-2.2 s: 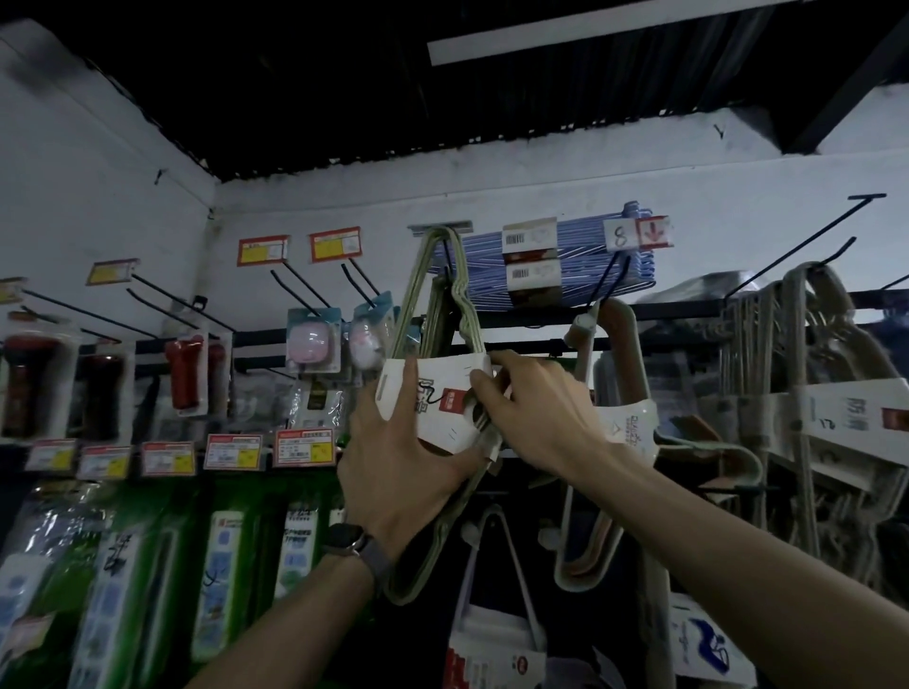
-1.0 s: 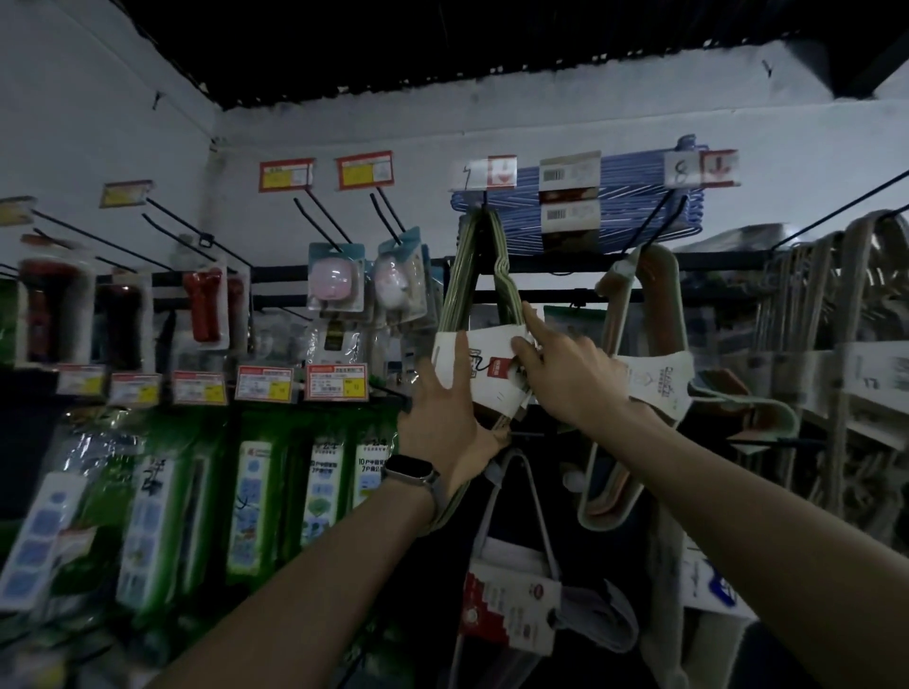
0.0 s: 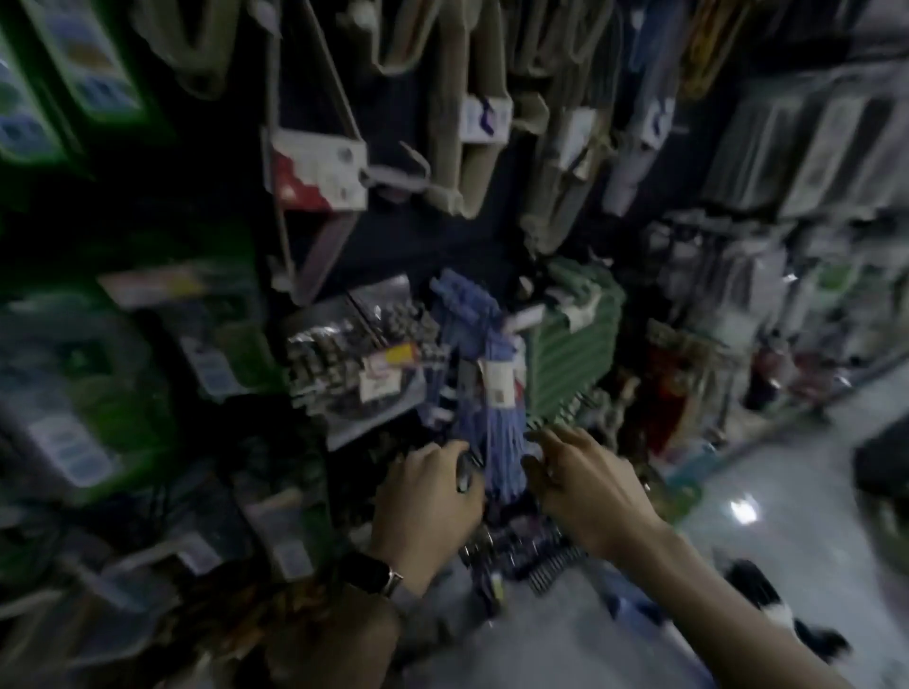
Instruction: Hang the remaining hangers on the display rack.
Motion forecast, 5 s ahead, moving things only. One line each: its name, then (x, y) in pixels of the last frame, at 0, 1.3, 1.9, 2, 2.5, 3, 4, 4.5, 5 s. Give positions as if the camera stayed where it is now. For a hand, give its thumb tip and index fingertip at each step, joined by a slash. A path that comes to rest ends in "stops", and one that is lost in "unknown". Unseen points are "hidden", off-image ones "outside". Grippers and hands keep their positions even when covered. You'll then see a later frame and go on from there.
blue plastic hanger pack with colorful label: hidden (687, 639) (687, 639) (687, 639) (687, 639) (686, 638) (749, 652) (764, 660) (781, 667)
blue plastic hanger pack with colorful label: hidden (681, 648) (681, 648) (681, 648) (681, 648) (681, 648) (693, 622) (677, 632) (662, 641)
left hand: (483, 460)/(477, 438) outside (832, 624)/(821, 629) (827, 615)/(814, 619) (782, 614)/(769, 614) (694, 645)/(691, 604) (696, 634)/(691, 603) unknown
right hand: (523, 450)/(522, 426) outside (891, 659)/(892, 678) (893, 652)/(895, 672) (859, 649)/(859, 661) (757, 685)/(755, 661) (740, 655)/(753, 613) unknown

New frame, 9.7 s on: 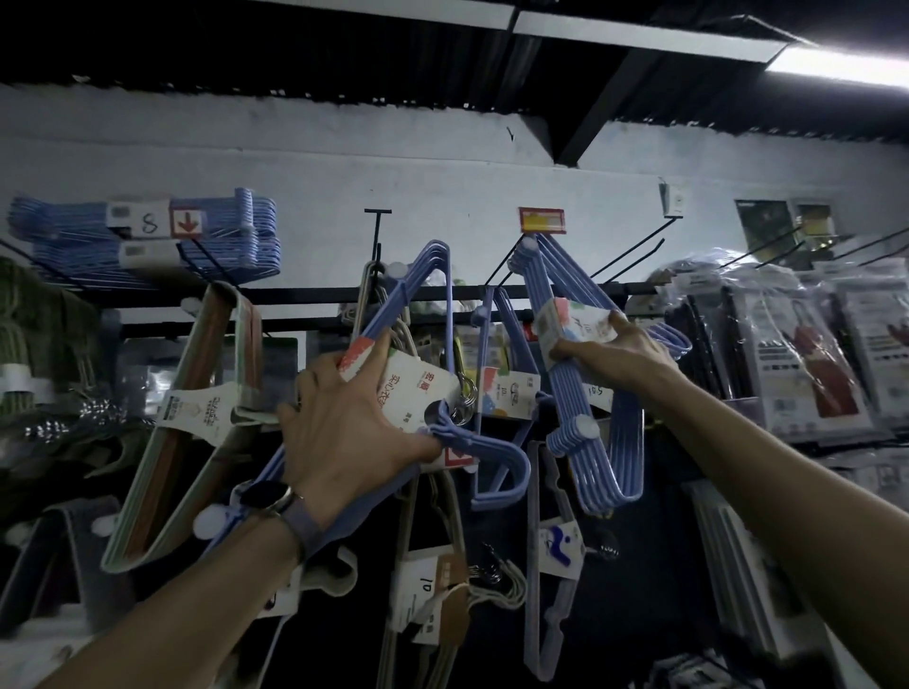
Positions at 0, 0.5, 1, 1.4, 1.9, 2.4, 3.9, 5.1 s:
blue plastic hanger pack with colorful label: (579, 335) (542, 350) (518, 385) (522, 386) (530, 385) stops
blue plastic hanger pack with colorful label: (402, 391) (410, 381) (413, 402) (421, 413) (432, 389) (527, 382) (578, 343) (539, 377)
left hand: (442, 442)/(381, 319) (456, 433)/(387, 312) (458, 449)/(389, 337) (460, 465)/(402, 352) (484, 435)/(407, 328) (585, 430)/(494, 322) (591, 428)/(524, 325) (557, 449)/(502, 382)
right hand: (546, 345)/(601, 315) (499, 362)/(558, 358) (480, 401)/(541, 368) (489, 407)/(546, 375) (506, 401)/(501, 407) (581, 430)/(569, 424) (636, 360)/(618, 370) (577, 380)/(576, 380)

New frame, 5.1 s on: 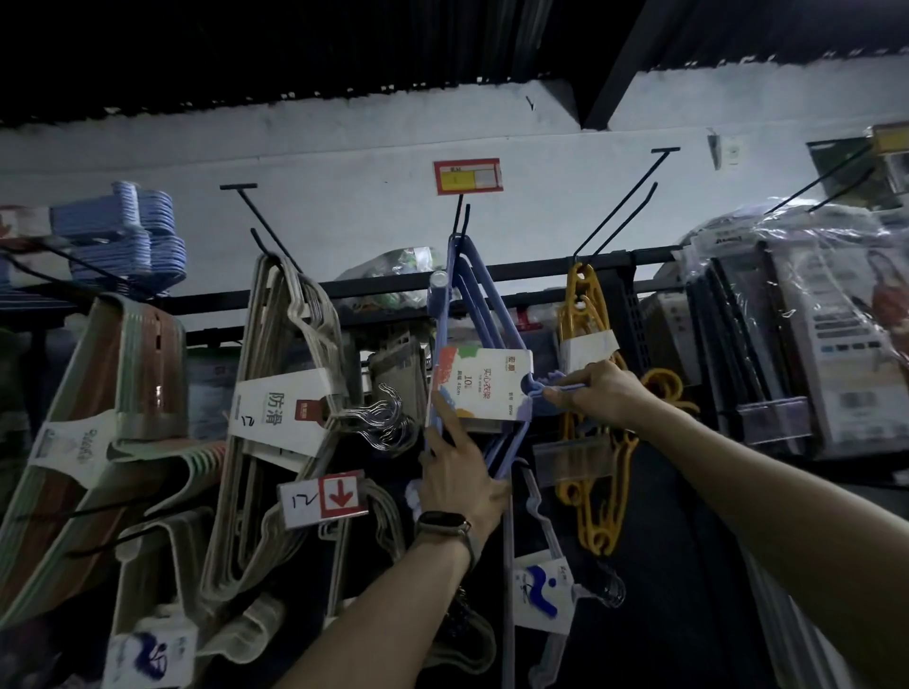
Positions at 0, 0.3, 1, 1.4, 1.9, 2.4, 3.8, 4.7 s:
blue plastic hanger pack with colorful label: (483, 384) (477, 387) (473, 386) (419, 401) stops
left hand: (513, 477)/(435, 392) (497, 481)/(426, 396) (500, 509)/(442, 426) (440, 605)/(443, 620) outside unknown
right hand: (540, 384)/(546, 382) (532, 394)/(537, 393) (557, 378)/(579, 374) (517, 565)/(550, 536) unknown

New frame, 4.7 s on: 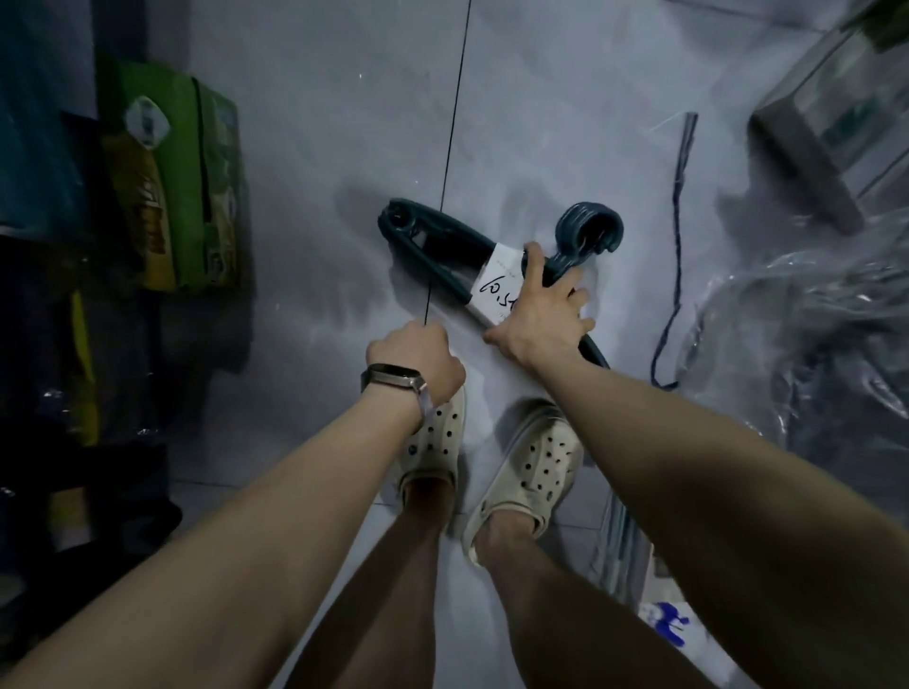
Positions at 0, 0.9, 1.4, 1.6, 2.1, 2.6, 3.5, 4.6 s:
dark green hanger pack marked 10.5: (504, 288) (678, 322) (731, 291) outside hidden hidden hidden hidden
dark green hanger pack with white label: (490, 303) (486, 287) (468, 233) (431, 177) hidden hidden hidden hidden
left hand: (442, 352)/(434, 354) (579, 282)/(479, 266) (586, 268)/(476, 199) (602, 222)/(430, 74) unknown
right hand: (484, 341)/(528, 251) (645, 351)/(732, 296) (682, 342)/(813, 248) (835, 325)/outside unknown

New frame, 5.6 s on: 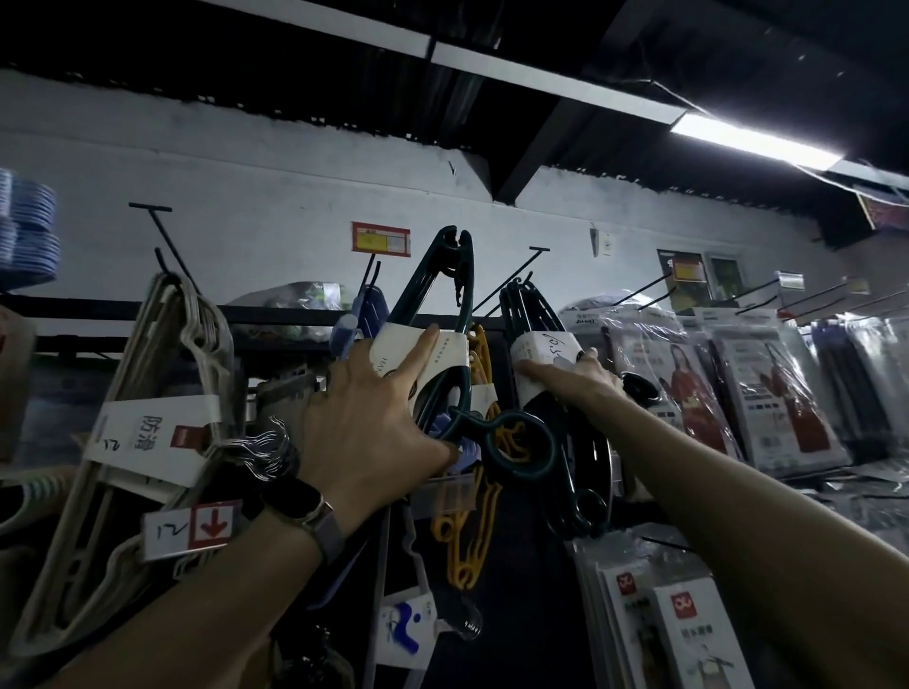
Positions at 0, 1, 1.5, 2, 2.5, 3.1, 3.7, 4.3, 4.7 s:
dark green hanger pack marked 10.5: (547, 365) (500, 408) (529, 358) stops
dark green hanger pack with white label: (422, 364) (395, 398) (493, 398) (553, 389) (539, 374) (542, 378) (529, 409) (523, 412) (512, 414)
left hand: (461, 438)/(429, 310) (428, 473)/(408, 347) (531, 462)/(506, 352) (601, 447)/(539, 331) (543, 463)/(496, 348) (563, 464)/(509, 358) (554, 534)/(518, 455) (547, 549)/(512, 490) (541, 580)/(526, 551)
right hand: (506, 358)/(582, 356) (480, 403)/(524, 397) (524, 409)/(522, 432) (573, 365)/(576, 405) (565, 337)/(568, 376) (566, 346)/(566, 377) (545, 375)/(546, 386) (549, 403)/(548, 400) (572, 460)/(575, 466)

